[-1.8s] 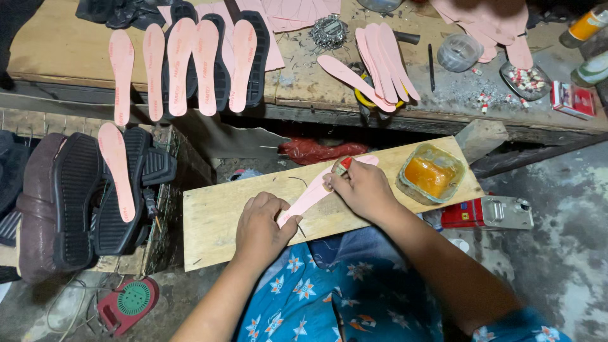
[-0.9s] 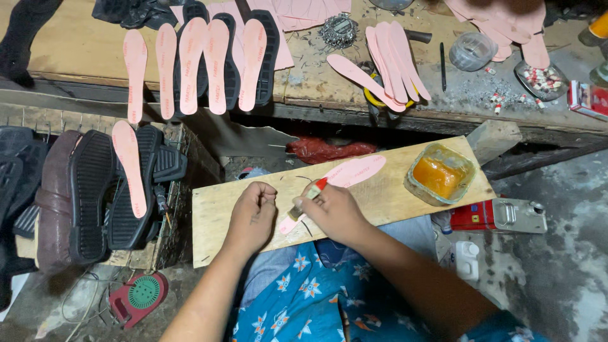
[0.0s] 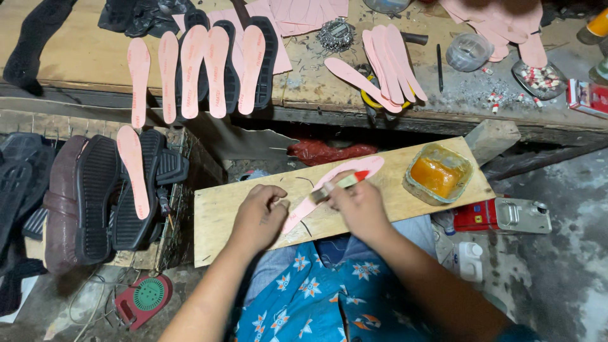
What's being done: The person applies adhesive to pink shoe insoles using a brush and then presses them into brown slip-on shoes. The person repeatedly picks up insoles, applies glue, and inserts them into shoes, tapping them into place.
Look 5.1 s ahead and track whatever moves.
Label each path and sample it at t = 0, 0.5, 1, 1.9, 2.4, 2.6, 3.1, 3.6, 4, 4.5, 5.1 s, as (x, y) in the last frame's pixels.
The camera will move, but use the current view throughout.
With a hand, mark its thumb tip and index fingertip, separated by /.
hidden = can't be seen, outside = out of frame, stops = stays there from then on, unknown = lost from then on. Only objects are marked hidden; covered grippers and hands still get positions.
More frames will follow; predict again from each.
glue brush with red-tipped handle: (338, 185) (402, 158) (346, 169) (369, 166) (340, 195) (324, 197) (442, 154) (444, 162) (360, 179) (349, 161) (356, 153)
pink insole: (325, 186) (333, 182) (312, 194) (313, 195) (316, 191) (315, 192) (313, 190) (316, 188) (315, 192) stops
left hand: (286, 205)/(282, 196) (306, 212)/(302, 205) (268, 222)/(266, 222) stops
right hand: (328, 186)/(326, 189) (390, 159)/(394, 151) (336, 170)/(338, 166) (360, 170)/(364, 163) (341, 197)/(342, 191) (317, 202)/(320, 198) (433, 161)/(444, 153) (431, 170)/(440, 162) (346, 187)/(354, 180) (340, 171)/(345, 165) (352, 160)/(354, 154)

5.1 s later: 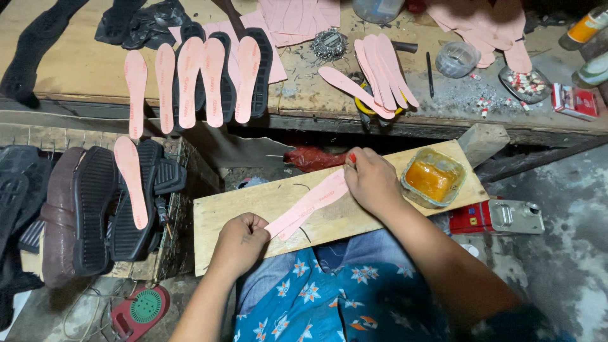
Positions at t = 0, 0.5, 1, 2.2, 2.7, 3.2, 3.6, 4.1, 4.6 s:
glue brush with red-tipped handle: (351, 160) (381, 193) (392, 203) (425, 190) (343, 169) (300, 204) (314, 198) (332, 191) (302, 217)
pink insole: (311, 200) (217, 147) (106, 101) stops
pink insole: (296, 223) (296, 223) (296, 223) (326, 201) (307, 204) stops
left hand: (264, 233)/(265, 232) (195, 203)/(200, 196) (110, 139)/(112, 134) (289, 243)/(283, 225) (286, 242)/(280, 226) (263, 226)/(265, 214) (254, 226)/(260, 213) stops
right hand: (347, 167)/(349, 161) (370, 196)/(376, 186) (381, 208)/(384, 195) (413, 195)/(419, 183) (334, 175)/(340, 171) (293, 214)/(300, 205) (309, 202)/(313, 199) (321, 195)/(328, 194) (299, 218)/(300, 212)

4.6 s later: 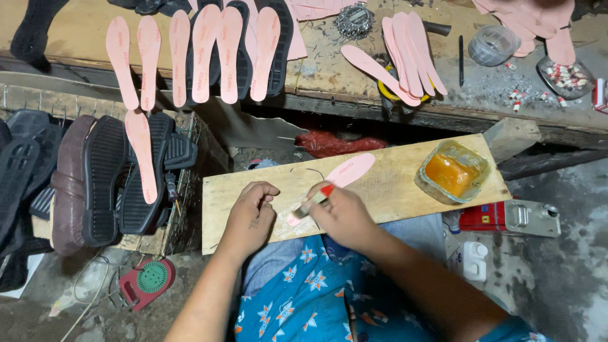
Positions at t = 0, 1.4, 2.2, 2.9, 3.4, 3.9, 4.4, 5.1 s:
glue brush with red-tipped handle: (314, 200) (376, 135) (326, 198) (361, 194) (312, 226) (292, 241) (344, 173) (384, 139)
left hand: (268, 206)/(274, 193) (275, 211)/(282, 194) (274, 209)/(282, 193) (274, 209)/(283, 192) (271, 208)/(281, 193) (267, 204)/(279, 194) (272, 206)/(281, 194) (299, 227)/(293, 207)
right hand: (312, 201)/(313, 195) (372, 142)/(384, 141) (336, 201)/(329, 192) (362, 205)/(355, 191) (320, 236)/(309, 219) (301, 251)/(290, 240) (335, 180)/(340, 176) (380, 138)/(382, 142)

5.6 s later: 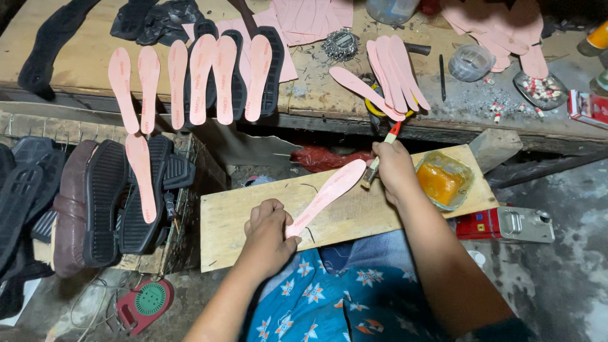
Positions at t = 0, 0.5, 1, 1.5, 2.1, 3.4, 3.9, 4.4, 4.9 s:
glue brush with red-tipped handle: (382, 154) (374, 164) (373, 190) (369, 188) (367, 185) (496, 188) (449, 183) (328, 96) (344, 51)
pink insole: (325, 196) (301, 180) (74, 78) (90, 72) (93, 79) stops
square tub of amber glue: (443, 181) (443, 181) (443, 181) (443, 181) (443, 181) (443, 181) (422, 168) (319, 84) (322, 88)
left hand: (296, 242)/(289, 224) (276, 225)/(268, 214) (91, 111)/(73, 111) (98, 113)/(83, 114) (131, 114)/(127, 116) (267, 214)/(260, 207) (268, 213)/(264, 208) stops
right hand: (376, 145)/(373, 147) (374, 152)/(365, 154) (375, 178)/(365, 179) (371, 180)/(359, 180) (373, 176)/(359, 178) (473, 192)/(479, 165) (420, 197)/(453, 145) (311, 109)/(346, 62) (355, 34)/(353, 36)

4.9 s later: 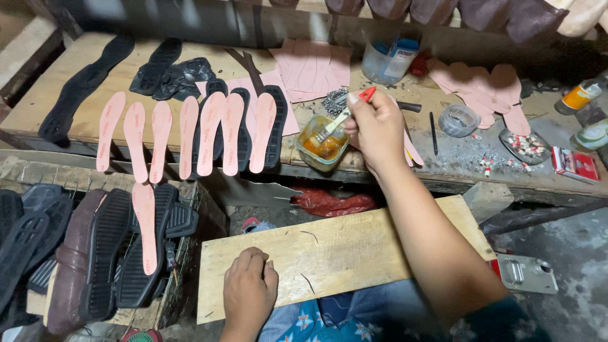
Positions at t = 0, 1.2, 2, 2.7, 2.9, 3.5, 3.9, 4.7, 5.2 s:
glue brush with red-tipped handle: (344, 114) (336, 129) stops
light wooden board: (344, 256) (344, 256) (523, 260) (498, 245) (462, 241) (465, 216) (471, 213) stops
brown slip-on shoe on a wooden last: (534, 19) (534, 19) (534, 19) (534, 19) (534, 19) (534, 19) (534, 19) (534, 55) (343, 180)
left hand: (270, 265)/(266, 261) (274, 268)/(271, 258) (283, 273)/(267, 252) (280, 273)/(267, 253) (276, 269)/(264, 252) (279, 254)/(263, 237) (272, 252)/(262, 253) (307, 256)/(299, 255) (397, 245)/(338, 200)
right hand: (354, 101)/(351, 102) (430, 188)/(437, 193) outside (525, 218)/(548, 208) (468, 207)/(477, 194) (471, 170)/(482, 158) (515, 54)/(568, 32) (540, 118)/(510, 101) (373, 234)/(358, 210)

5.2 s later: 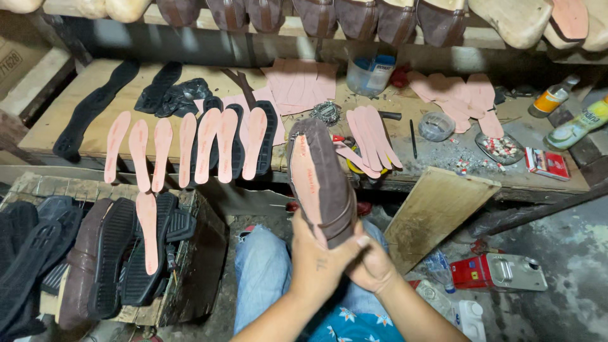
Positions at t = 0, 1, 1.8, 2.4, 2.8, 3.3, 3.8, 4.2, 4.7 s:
pink insole: (254, 143) (254, 143) (283, 160) (342, 212) (330, 238) (320, 241) (320, 243) (319, 244) (316, 247)
brown slip-on shoe on a wooden last: (321, 182) (315, 258) (316, 256) (318, 254) (322, 249) (317, 243) stops
left hand: (364, 236)/(315, 199) (258, 185)/(244, 178) (239, 202)/(245, 202) (270, 259)/(258, 236) (258, 247)/(269, 237) (251, 243)/(270, 235) (271, 254)/(270, 236) stops
right hand: (353, 233)/(340, 211) (350, 254)/(352, 221) (356, 241)/(357, 211) (401, 214)/(400, 213) (387, 231)/(384, 232) (374, 235)/(372, 235) (373, 235)/(371, 236) (372, 236)/(370, 240) (367, 237)/(369, 244)

